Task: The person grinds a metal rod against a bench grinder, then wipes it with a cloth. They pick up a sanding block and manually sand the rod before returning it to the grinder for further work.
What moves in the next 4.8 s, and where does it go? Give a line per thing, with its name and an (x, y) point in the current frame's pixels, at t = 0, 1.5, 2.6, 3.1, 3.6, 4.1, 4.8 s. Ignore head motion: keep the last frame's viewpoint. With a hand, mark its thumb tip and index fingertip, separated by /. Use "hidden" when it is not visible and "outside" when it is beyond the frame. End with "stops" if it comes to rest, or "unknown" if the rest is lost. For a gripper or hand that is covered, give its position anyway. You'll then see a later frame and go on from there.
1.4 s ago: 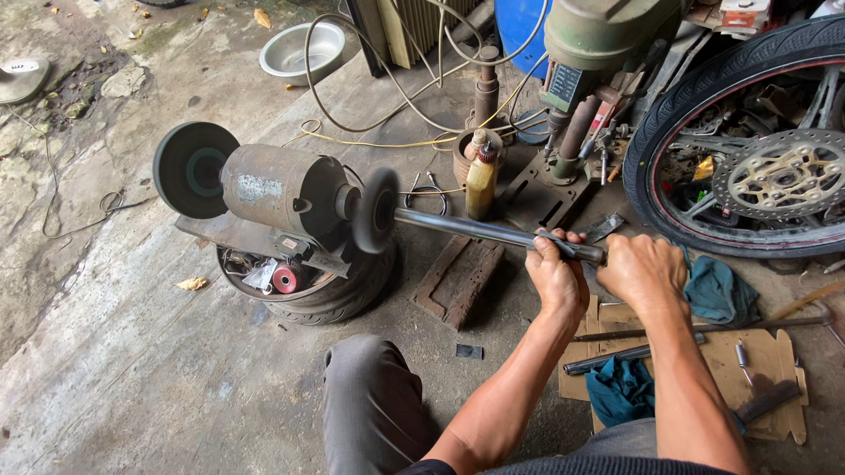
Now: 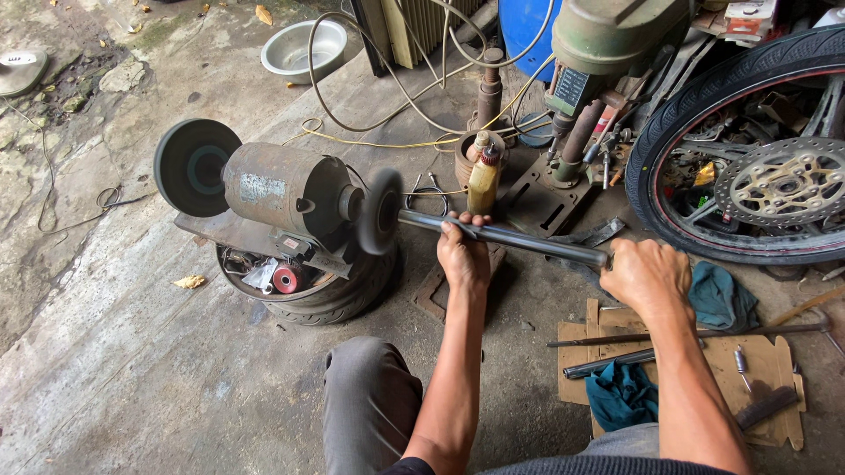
small grey piece of sandpaper: (461, 227) (424, 218) (488, 231) (519, 237) (516, 235) (560, 241) (545, 240)
left hand: (442, 222)/(453, 213) (406, 210)/(419, 203) (468, 221)/(479, 215) (501, 227)/(508, 226) (497, 225)/(504, 218) (532, 230)/(552, 229) (512, 230)/(523, 223)

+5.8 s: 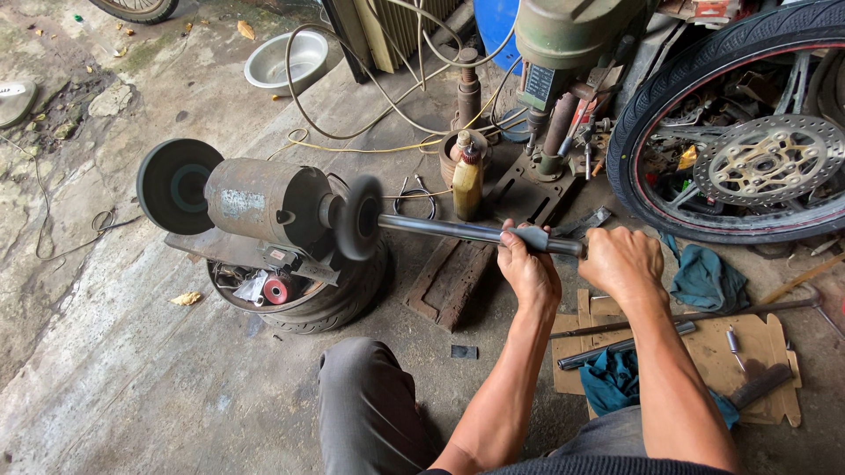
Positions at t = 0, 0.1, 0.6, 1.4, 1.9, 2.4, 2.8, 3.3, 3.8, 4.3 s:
small grey piece of sandpaper: (531, 237) (528, 238) (490, 231) (437, 224) (418, 223) (411, 222) (437, 224) (483, 230) (538, 238) (552, 242)
left hand: (501, 235)/(508, 223) (500, 232)/(507, 224) (461, 224)/(471, 219) (412, 217)/(424, 212) (394, 216)/(407, 212) (388, 213)/(400, 210) (411, 213)/(426, 210) (459, 219)/(469, 219) (510, 227)/(525, 228) (524, 233)/(537, 235)

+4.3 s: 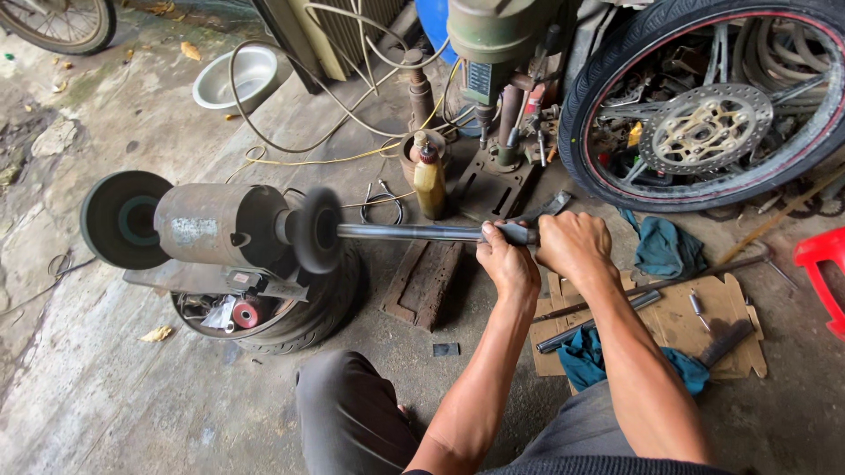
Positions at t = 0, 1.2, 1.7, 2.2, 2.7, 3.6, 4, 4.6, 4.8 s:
small grey piece of sandpaper: (512, 232) (410, 231) (385, 231) (371, 230) (400, 232) (457, 232) hidden hidden hidden
left hand: (484, 226)/(497, 227) (383, 223)/(394, 218) (358, 223)/(368, 217) (346, 221)/(356, 217) (372, 222)/(385, 217) (433, 221)/(442, 220) (438, 203)/(456, 221) (459, 201)/(465, 230) (442, 203)/(444, 228)

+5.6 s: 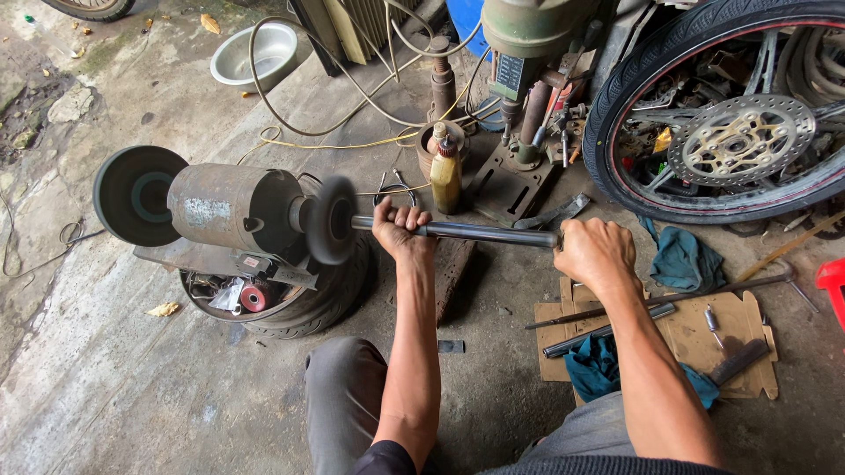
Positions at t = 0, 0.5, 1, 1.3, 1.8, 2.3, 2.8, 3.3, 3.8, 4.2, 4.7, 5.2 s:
left hand: (391, 195)/(388, 219) (431, 200)/(429, 221) (483, 205)/(482, 227) (504, 209)/(505, 231) (464, 204)/(464, 226) (418, 202)/(417, 221) (386, 198)/(385, 216) (388, 198)/(387, 215) (425, 200)/(425, 218) (462, 204)/(464, 223) (501, 207)/(504, 228) (466, 204)/(467, 227)

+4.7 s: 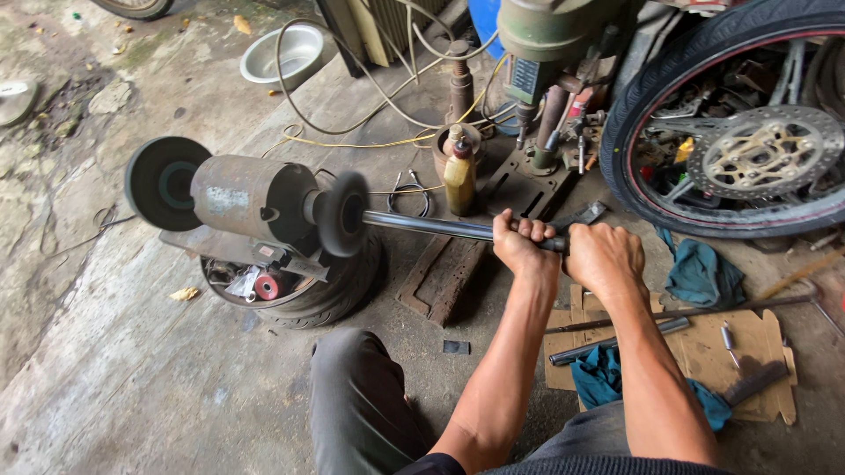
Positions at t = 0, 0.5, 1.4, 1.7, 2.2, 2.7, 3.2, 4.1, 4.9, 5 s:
left hand: (510, 209)/(513, 230) (475, 205)/(475, 227) (392, 191)/(391, 210) (404, 195)/(403, 215) (447, 200)/(446, 221) (498, 204)/(497, 229) (498, 205)/(498, 231) (406, 194)/(405, 216) (387, 192)/(385, 209) (392, 193)/(390, 212)

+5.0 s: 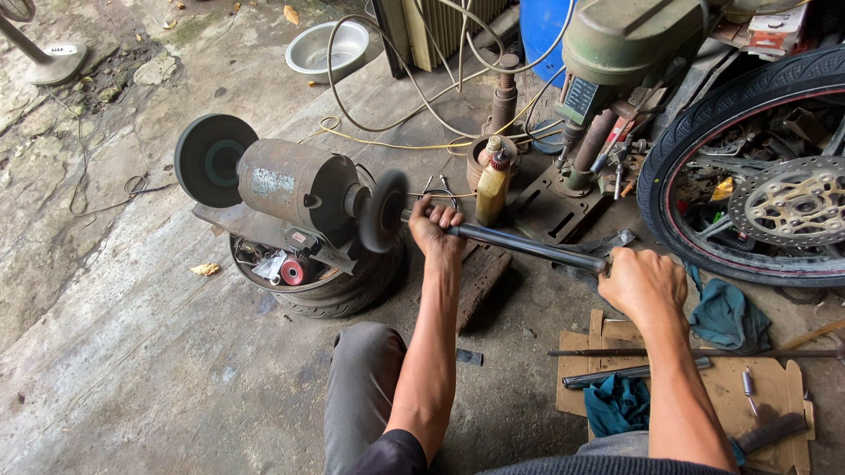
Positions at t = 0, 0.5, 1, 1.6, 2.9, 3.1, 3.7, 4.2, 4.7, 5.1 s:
small grey piece of sandpaper: hidden (463, 233) (469, 231) (454, 228) (445, 225) (433, 221) (453, 224) (451, 224) (433, 218) (457, 224)
left hand: (432, 194)/(428, 212) (446, 194)/(445, 216) (448, 238)/(456, 220) (438, 222)/(448, 212) (426, 212)/(445, 214) (415, 209)/(433, 209) (435, 215)/(461, 218) (434, 213)/(462, 217) (417, 207)/(441, 212) (439, 216)/(465, 225)

